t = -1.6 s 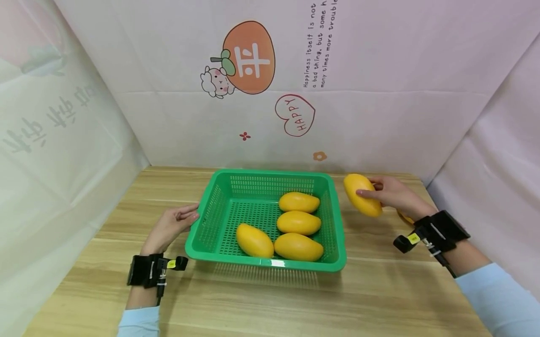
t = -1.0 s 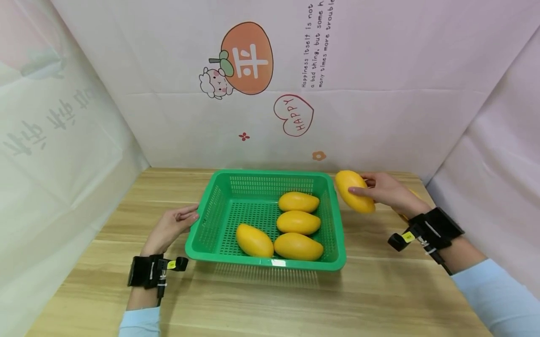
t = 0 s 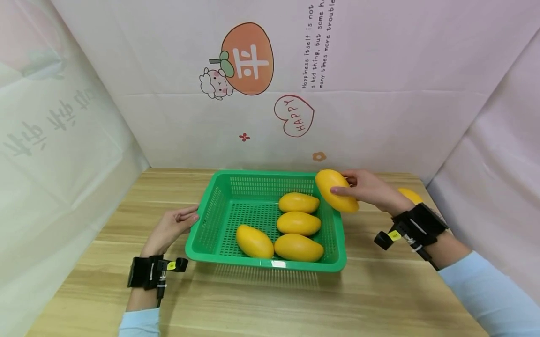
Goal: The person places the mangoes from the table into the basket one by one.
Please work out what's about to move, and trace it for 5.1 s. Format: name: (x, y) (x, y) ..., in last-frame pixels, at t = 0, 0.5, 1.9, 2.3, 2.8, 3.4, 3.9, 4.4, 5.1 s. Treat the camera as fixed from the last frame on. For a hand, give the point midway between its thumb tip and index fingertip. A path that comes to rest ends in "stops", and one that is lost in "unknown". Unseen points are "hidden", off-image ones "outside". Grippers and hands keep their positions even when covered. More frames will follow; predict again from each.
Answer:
yellow mango: (337, 191) (328, 191) (296, 194) (287, 198) (279, 202) (266, 203) (259, 209) (256, 218) (255, 221)
right hand: (337, 184) (329, 183) (296, 187) (286, 190) (277, 195) (263, 198) (254, 203) (251, 212) (251, 214)

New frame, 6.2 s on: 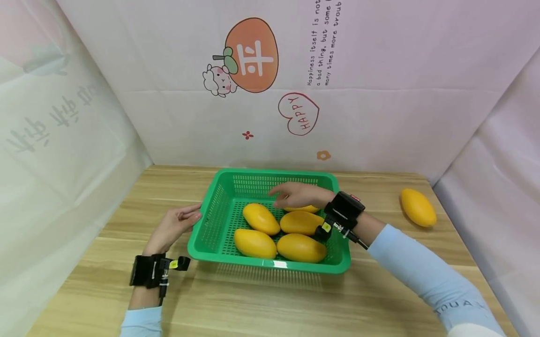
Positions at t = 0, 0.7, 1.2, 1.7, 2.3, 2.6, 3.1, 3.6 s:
right hand: (275, 201) (298, 197) (323, 193) (342, 192) (361, 196) (370, 198) (389, 198) (409, 195)

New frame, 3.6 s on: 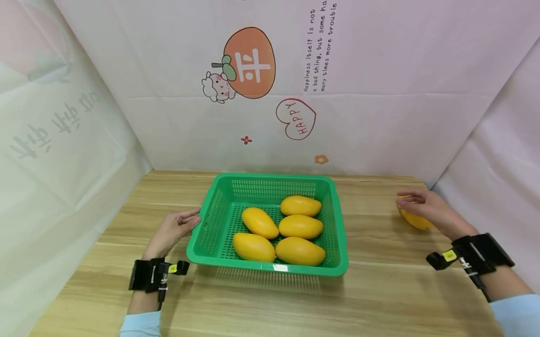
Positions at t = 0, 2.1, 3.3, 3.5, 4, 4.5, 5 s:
yellow mango: (415, 213) hidden (398, 201) (393, 200) (379, 195) (369, 194) (354, 190)

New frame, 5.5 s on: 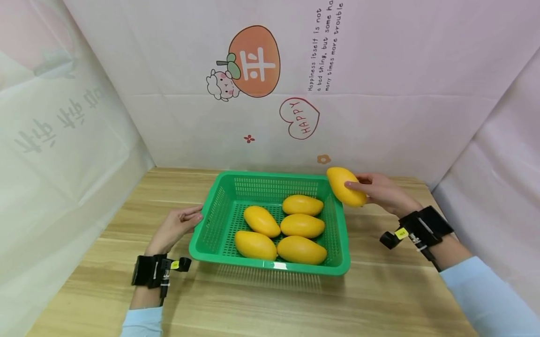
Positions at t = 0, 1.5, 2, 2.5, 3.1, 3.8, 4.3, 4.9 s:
yellow mango: (346, 187) (321, 183) (308, 182) (294, 183) (276, 188) (267, 195) (265, 200) (266, 203)
right hand: (351, 181) (324, 179) (310, 178) (296, 179) (278, 185) (267, 193) (265, 199) (270, 201)

